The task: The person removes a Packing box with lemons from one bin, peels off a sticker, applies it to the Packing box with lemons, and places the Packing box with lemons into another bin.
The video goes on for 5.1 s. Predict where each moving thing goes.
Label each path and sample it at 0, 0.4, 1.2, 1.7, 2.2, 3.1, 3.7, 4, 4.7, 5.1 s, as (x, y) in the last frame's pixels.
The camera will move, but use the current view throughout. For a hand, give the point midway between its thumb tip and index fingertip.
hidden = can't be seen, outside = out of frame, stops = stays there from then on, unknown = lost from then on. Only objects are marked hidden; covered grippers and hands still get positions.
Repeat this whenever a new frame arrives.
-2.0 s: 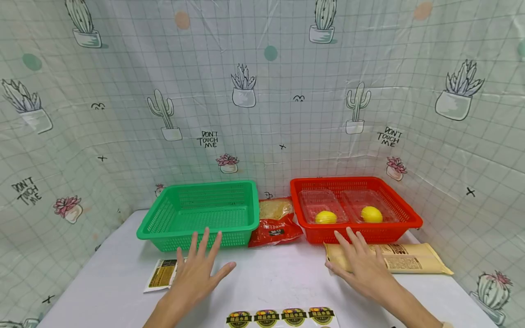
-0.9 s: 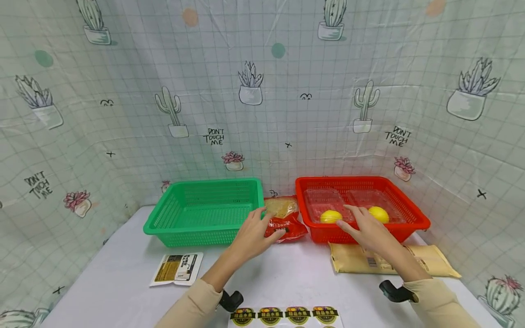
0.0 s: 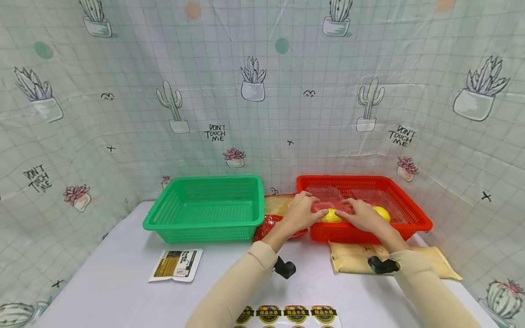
clear plastic box with a lemon: (328, 204) (328, 204) (329, 203) (329, 203) (330, 203) (338, 202) (339, 196) (340, 192) (331, 189) (327, 193)
left hand: (322, 206) (333, 206) (334, 211) unknown
right hand: (339, 207) (338, 206) (337, 207) (336, 208) (339, 206) (347, 197) (351, 193) (352, 190) (347, 187) (348, 184)

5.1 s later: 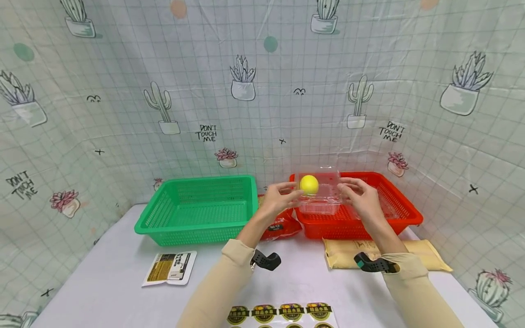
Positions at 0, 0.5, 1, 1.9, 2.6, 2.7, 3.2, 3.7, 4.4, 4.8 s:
clear plastic box with a lemon: (318, 190) (316, 204) (306, 218) (284, 246) (277, 258) (276, 258) (274, 261) (272, 263) stops
left hand: (302, 188) (296, 199) (281, 212) (257, 229) (250, 237) (250, 237) (246, 238) (245, 240) stops
right hand: (339, 182) (340, 180) (330, 194) (315, 228) (308, 248) (308, 249) (307, 255) (304, 257) stops

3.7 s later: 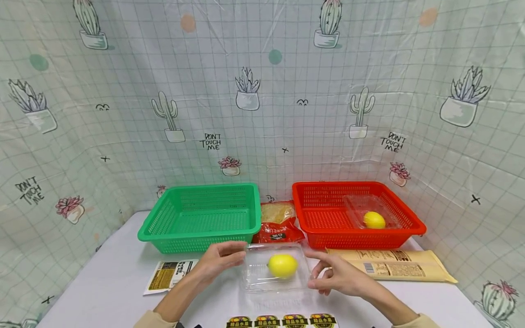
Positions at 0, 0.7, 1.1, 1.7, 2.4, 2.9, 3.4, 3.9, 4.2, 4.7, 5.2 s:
left hand: (248, 248) (247, 249) (246, 249) (243, 255) (275, 303) (290, 324) (299, 324) stops
right hand: (308, 265) (305, 266) (304, 266) (310, 273) (321, 305) (319, 313) stops

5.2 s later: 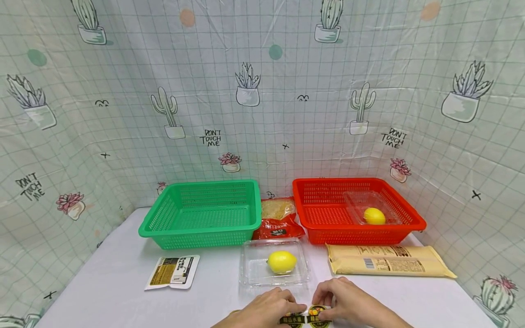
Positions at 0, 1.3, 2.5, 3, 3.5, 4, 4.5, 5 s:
black and gold fruit sticker: (319, 315) (320, 319) (321, 318) (321, 314) (321, 294) (312, 281) (292, 262) (279, 242)
left hand: (301, 318) (301, 319) (301, 319) (302, 319) (302, 318) (295, 288) (286, 260) (273, 242)
right hand: (317, 310) (319, 306) (321, 306) (321, 303) (323, 284) (314, 270) (295, 254) (289, 239)

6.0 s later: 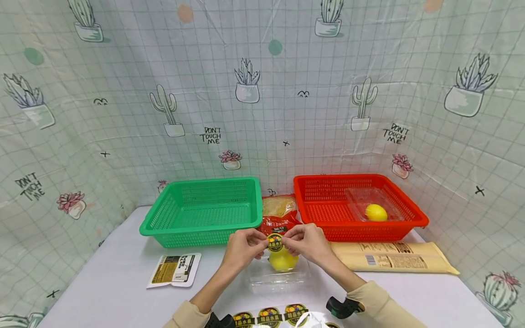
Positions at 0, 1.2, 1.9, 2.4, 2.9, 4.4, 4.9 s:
black and gold fruit sticker: (275, 242) (274, 252) stops

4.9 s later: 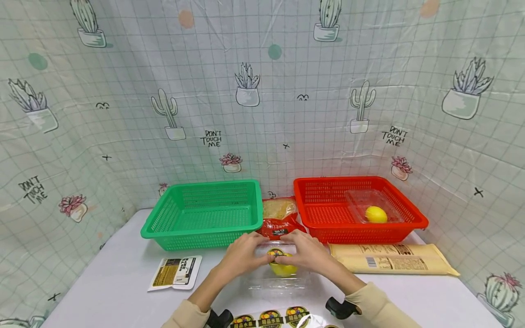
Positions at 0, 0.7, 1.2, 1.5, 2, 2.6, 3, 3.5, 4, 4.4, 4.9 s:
left hand: (273, 247) (272, 246) (272, 247) (273, 245) (273, 248) (274, 246) (276, 250) (262, 240) (249, 245) (250, 247) (249, 239)
right hand: (279, 247) (279, 247) (282, 246) (280, 245) (283, 248) (280, 245) (281, 250) (294, 245) (307, 264) (309, 268) (311, 258)

